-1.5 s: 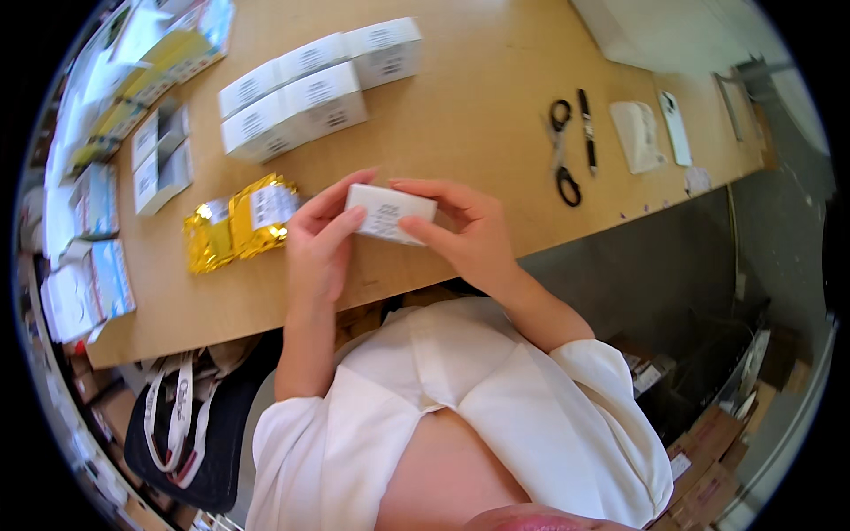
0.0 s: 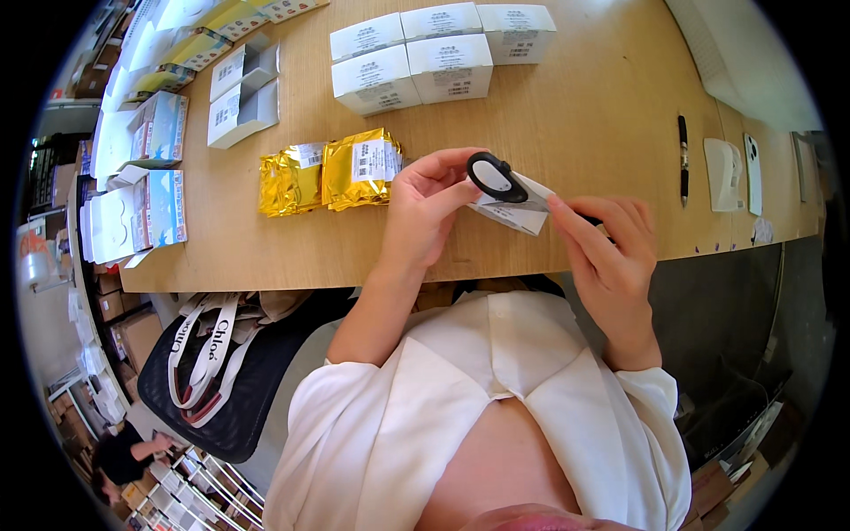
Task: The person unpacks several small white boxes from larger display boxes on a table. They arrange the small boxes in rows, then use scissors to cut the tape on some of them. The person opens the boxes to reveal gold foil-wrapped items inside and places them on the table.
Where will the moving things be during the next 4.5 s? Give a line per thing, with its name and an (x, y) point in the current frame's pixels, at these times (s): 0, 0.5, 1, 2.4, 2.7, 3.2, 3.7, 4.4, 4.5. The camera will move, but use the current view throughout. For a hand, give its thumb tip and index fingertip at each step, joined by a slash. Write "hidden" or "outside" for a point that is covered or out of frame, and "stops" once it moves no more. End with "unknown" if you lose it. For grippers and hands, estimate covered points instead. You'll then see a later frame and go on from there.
small white box: (511, 206) (511, 203) (514, 203) (503, 195) (521, 204) (527, 219) (508, 207) (517, 198) (520, 191)
black-handled scissors: (534, 202) (529, 200) (533, 208) (661, 185) stops
left hand: (476, 188)/(483, 154) (473, 187)/(480, 152) (473, 186)/(480, 149) (527, 234)/(453, 149) (506, 241)/(503, 167) (496, 246)/(535, 191) (486, 228)/(528, 199) (509, 243)/(481, 157) (525, 246)/(478, 151)
right hand: (572, 222)/(559, 201) (569, 228)/(554, 201) (572, 248)/(563, 216) (620, 196)/(632, 162) (536, 240)/(536, 150) (534, 241)/(551, 178) (537, 240)/(536, 182) (578, 189)/(579, 142) (571, 181)/(567, 148)

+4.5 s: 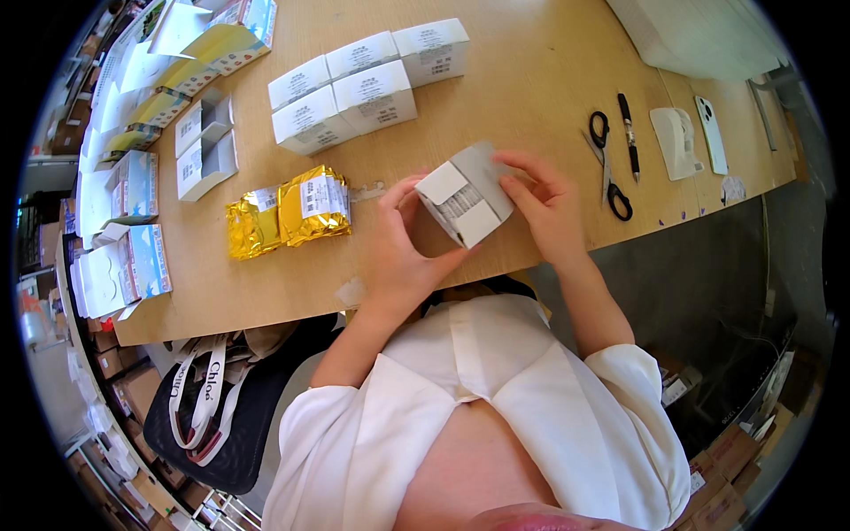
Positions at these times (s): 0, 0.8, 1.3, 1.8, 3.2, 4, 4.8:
small white box: (461, 200) (478, 205) (474, 204) (460, 211) (459, 218) (447, 180) (463, 201)
bunch of gold foil packets: (460, 203) (480, 209) (474, 211) (494, 214) (499, 222) hidden hidden
left hand: (476, 252)/(414, 170) (416, 193)/(415, 186) (465, 248)/(434, 174) (448, 242)/(441, 186) (449, 246)/(442, 192) (423, 213)/(386, 156) (444, 236)/(403, 167)
right hand: (510, 182)/(500, 150) (517, 221)/(525, 209) (511, 224)/(505, 199) (504, 232)/(505, 196) (496, 242)/(496, 206) (495, 205)/(492, 181) (484, 216)/(473, 173)

